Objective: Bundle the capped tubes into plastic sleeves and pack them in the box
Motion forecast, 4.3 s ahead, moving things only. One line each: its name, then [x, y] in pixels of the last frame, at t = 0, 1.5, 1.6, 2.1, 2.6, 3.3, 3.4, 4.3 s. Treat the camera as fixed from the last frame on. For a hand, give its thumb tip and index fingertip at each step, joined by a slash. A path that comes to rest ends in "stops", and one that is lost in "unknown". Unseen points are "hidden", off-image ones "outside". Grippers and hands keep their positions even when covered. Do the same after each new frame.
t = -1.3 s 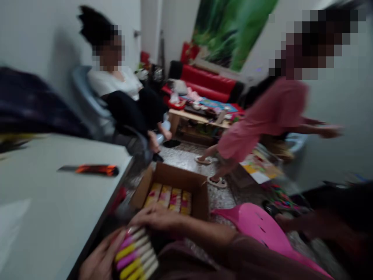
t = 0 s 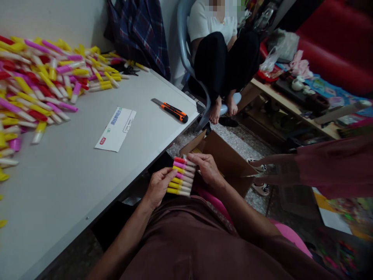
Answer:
clear sleeve filled with capped tubes: [181, 177] [180, 189] [179, 190] [180, 191] [181, 174] [217, 147] [215, 148] [190, 158]
left hand: [177, 171]/[179, 172] [178, 183]/[179, 179] [178, 180]/[179, 177] [178, 179]/[180, 178] [181, 161]/[184, 160] [184, 163]/[183, 160] [184, 161]/[184, 159] [185, 167]/[181, 149]
right hand: [190, 155]/[189, 164] [180, 165]/[182, 175] [180, 165]/[182, 175] [179, 166]/[182, 176] [186, 154]/[188, 163] [229, 142]/[227, 148] unknown

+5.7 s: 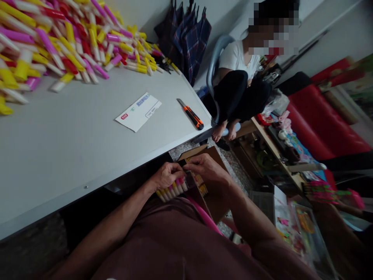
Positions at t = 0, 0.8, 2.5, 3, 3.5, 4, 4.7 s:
clear sleeve filled with capped tubes: [173, 187] [167, 188] [216, 170] [195, 162] [180, 167] [166, 179] [165, 205]
left hand: [185, 173]/[185, 177] [175, 168]/[174, 171] [175, 169]/[175, 169] [191, 167]/[191, 162] [182, 161]/[179, 166] [163, 164]/[160, 151] [159, 183]/[160, 181]
right hand: [185, 165]/[192, 174] [180, 170]/[180, 178] [228, 162]/[225, 169] [213, 153]/[208, 156] [200, 157]/[196, 163] [174, 150]/[173, 160] [173, 182]/[165, 182]

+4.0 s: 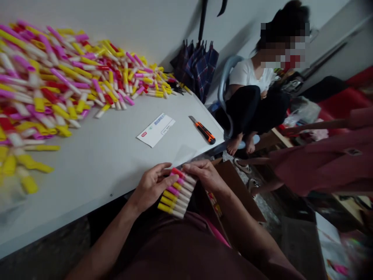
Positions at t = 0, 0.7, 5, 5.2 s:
clear sleeve filled with capped tubes: [177, 194] [175, 220] hidden hidden
left hand: [175, 178]/[172, 165] [171, 197]/[172, 195] outside [15, 181]/outside
right hand: [185, 165]/[184, 175] [183, 197]/[176, 196] [174, 168]/[175, 167] [149, 165]/[151, 165]

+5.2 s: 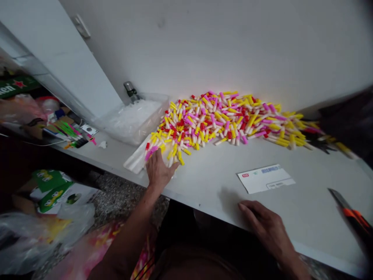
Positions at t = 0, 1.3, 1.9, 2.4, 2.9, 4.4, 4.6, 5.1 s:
empty clear plastic sleeve: hidden [223, 192] [216, 186] [209, 190] [228, 200] [237, 200] stops
white printed card: [266, 178] [266, 178] [266, 178] [266, 178] [266, 178] hidden [295, 205] [288, 214]
left hand: [175, 162]/[159, 149] [211, 193]/[207, 189] [197, 184]/[194, 179] [188, 194]/[195, 188] [222, 193]/[222, 193] [234, 194]/[234, 197] stops
right hand: [243, 210]/[242, 209] [249, 184]/[250, 197] [247, 191]/[245, 192] [243, 198]/[231, 193] [248, 205]/[248, 194] unknown

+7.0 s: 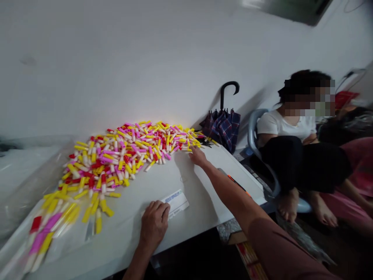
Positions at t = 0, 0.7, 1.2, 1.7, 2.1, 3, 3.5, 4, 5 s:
empty clear plastic sleeve: [160, 211] [160, 211] [160, 210] [160, 211] [161, 211] [158, 214] [157, 213] [159, 212] [140, 233]
white printed card: [172, 205] [172, 205] [171, 205] [172, 205] [172, 205] [168, 207] [169, 205] [172, 205] [162, 214]
white tube with yellow cap: hidden hidden hidden [200, 187] [199, 192] [174, 199] hidden hidden [155, 224]
white tube with yellow cap: [189, 152] [185, 163] stops
right hand: [191, 154]/[190, 148] [191, 169]/[190, 168] [186, 172]/[182, 169] [205, 184]/[203, 182] [205, 192]/[205, 195] [177, 206]/[174, 198] [174, 217]/[168, 195] [172, 218]/[168, 195] [169, 224]/[166, 200]

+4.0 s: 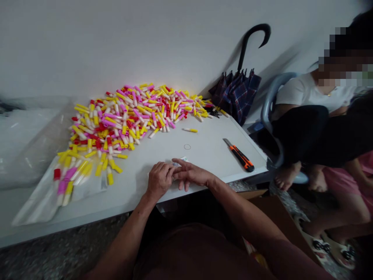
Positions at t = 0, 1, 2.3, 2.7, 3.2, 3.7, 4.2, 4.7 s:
empty clear plastic sleeve: [163, 173] [147, 187] [160, 178] [157, 177] [157, 177] [158, 177] [158, 177] [156, 179]
white printed card: [175, 167] [166, 174] [171, 168] [171, 169] [171, 169] [171, 169] [171, 170] [168, 172]
white tube with yellow cap: [190, 130] [190, 130] [190, 130] [190, 130] [185, 133] [190, 136] [192, 145] [167, 169]
left hand: [173, 167]/[173, 170] [149, 183]/[147, 179] [162, 175]/[164, 177] [162, 174]/[164, 175] stops
right hand: [175, 177]/[171, 160] [172, 182]/[170, 163] [169, 181]/[161, 167] [189, 142]/[187, 138] [187, 134]/[185, 132] [190, 141]/[188, 142] [195, 147]/[195, 149] [176, 168]/[175, 167]

